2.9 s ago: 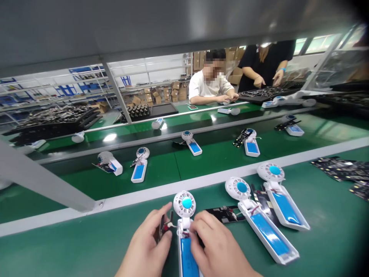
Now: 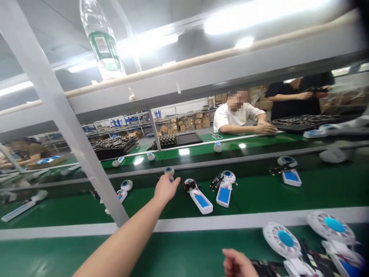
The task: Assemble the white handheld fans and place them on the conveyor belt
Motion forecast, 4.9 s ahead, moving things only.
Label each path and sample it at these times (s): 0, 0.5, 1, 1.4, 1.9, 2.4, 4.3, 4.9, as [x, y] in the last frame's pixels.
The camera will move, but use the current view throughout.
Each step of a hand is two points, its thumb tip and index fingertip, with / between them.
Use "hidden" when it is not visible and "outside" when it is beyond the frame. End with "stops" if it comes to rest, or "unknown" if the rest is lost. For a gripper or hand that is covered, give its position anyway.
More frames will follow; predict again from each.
white handheld fan with blue battery: [169, 177] [182, 231] [218, 274] [215, 272] [223, 274] [227, 269] [179, 201] [179, 201]
white handheld fan with blue battery: [225, 189] [225, 189] [225, 189] [225, 189] [225, 189] [225, 189] [225, 189] [180, 239]
left hand: [181, 182]/[178, 179] [177, 253]/[178, 238] unknown

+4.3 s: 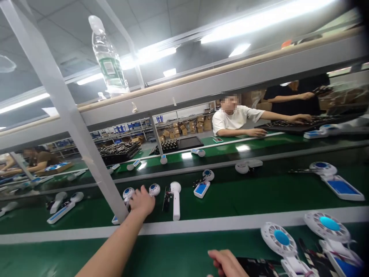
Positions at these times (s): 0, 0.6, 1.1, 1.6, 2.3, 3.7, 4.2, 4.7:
white handheld fan with blue battery: [151, 195] [174, 237] outside outside outside [183, 232] [169, 216] [152, 196]
white handheld fan with blue battery: [248, 166] [248, 166] [248, 166] [248, 166] [248, 166] [248, 166] [187, 173] [187, 200]
left hand: [158, 193]/[154, 189] [169, 249]/[164, 225] [175, 273]/[185, 257] [194, 269]/[200, 262] outside [169, 214]/[171, 211] [184, 175]/[182, 171] [184, 178]/[182, 178]

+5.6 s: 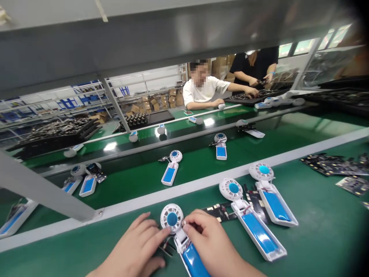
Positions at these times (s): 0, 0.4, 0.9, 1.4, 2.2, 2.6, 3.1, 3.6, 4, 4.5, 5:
white handheld fan with blue battery: [182, 241] [178, 239] [185, 236] [190, 234] [192, 233] [162, 194] [138, 168] stops
white handheld fan with blue battery: [171, 168] [171, 168] [171, 168] [171, 168] [171, 168] [171, 168] [125, 184] [173, 241] [168, 243] [171, 241] [178, 242]
left hand: [162, 256]/[173, 231] [170, 271]/[175, 225] [175, 237]/[187, 224] [176, 240]/[189, 224] [174, 249]/[189, 229] [151, 182]/[151, 175] [126, 190]/[120, 181] unknown
right hand: [186, 225]/[181, 232] [187, 230]/[182, 237] [186, 235]/[184, 247] [188, 233]/[188, 246] [186, 235]/[185, 248] [185, 223]/[181, 209] [183, 231]/[177, 224] [187, 237]/[178, 241] [184, 238]/[173, 236] [179, 244]/[176, 247] [182, 239]/[179, 245]

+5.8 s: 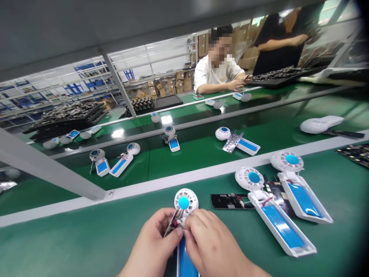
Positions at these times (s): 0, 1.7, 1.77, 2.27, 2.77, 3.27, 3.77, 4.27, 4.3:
white handheld fan with blue battery: [186, 232] [169, 184] [162, 155] [118, 153] stops
white handheld fan with blue battery: [172, 139] [172, 139] [172, 139] [137, 157] [179, 231] [181, 230] [184, 225] [189, 233] [189, 233]
left hand: [185, 227]/[184, 217] [162, 172]/[164, 164] [155, 155]/[154, 145] [141, 168]/[138, 165] [166, 255]/[169, 240] [165, 221]/[164, 223] [173, 262]/[175, 227] [179, 225]/[187, 225] [179, 225]/[187, 224]

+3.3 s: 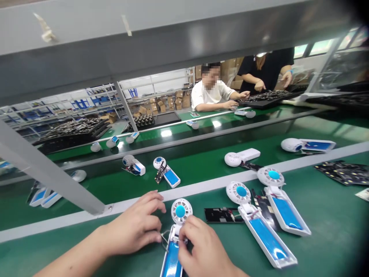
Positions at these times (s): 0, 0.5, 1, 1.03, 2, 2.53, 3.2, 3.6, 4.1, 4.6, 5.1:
white handheld fan with blue battery: [176, 239] [179, 234] [183, 238] [183, 238] [186, 237] [181, 231] [122, 182] stops
white handheld fan with blue battery: [241, 157] [241, 157] [241, 157] [241, 157] [241, 157] [241, 157] [181, 172] [168, 179] [182, 237] [178, 239] [187, 237]
left hand: [162, 233]/[161, 235] [168, 276]/[171, 240] [175, 237]/[182, 237] [175, 237]/[182, 236] [176, 246]/[186, 228] [174, 252]/[187, 233] [167, 183]/[169, 165] [170, 159]/[165, 156] [181, 198]/[177, 200] [160, 239]/[158, 242] [176, 240]/[182, 236]
right hand: [187, 241]/[183, 244] [185, 240]/[181, 245] [187, 238]/[186, 246] [187, 239]/[186, 247] [187, 235]/[184, 247] [187, 240]/[182, 251] [189, 234]/[183, 226] [199, 222]/[194, 219] [192, 240]/[183, 241] [186, 235]/[181, 244] [190, 237]/[189, 249]

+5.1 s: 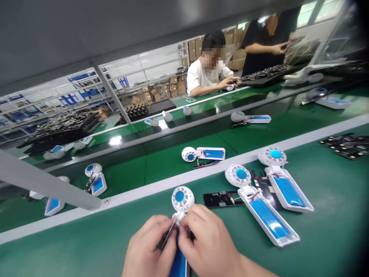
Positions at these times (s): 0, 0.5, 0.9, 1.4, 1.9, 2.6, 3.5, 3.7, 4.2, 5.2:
white handheld fan with blue battery: [181, 229] [187, 226] [184, 226] [87, 187] stops
white handheld fan with blue battery: [204, 155] [204, 155] [204, 155] [204, 155] [164, 163] [157, 160] [177, 220] [176, 220] [184, 222] [190, 222]
left hand: [173, 230]/[179, 226] [171, 238]/[180, 225] [166, 223]/[172, 216] [162, 180]/[163, 173] [151, 164]/[148, 161] [161, 156]/[160, 153] [173, 218]/[177, 212] [171, 215]/[177, 209] [171, 223]/[183, 215] [175, 226]/[184, 218]
right hand: [188, 225]/[187, 237] [187, 227]/[184, 239] [185, 223]/[182, 230] [186, 222]/[180, 213] [186, 224]/[179, 217] [192, 211]/[186, 207] [185, 214]/[180, 222] [186, 214]/[179, 221] [189, 216]/[187, 228] [189, 220]/[187, 227]

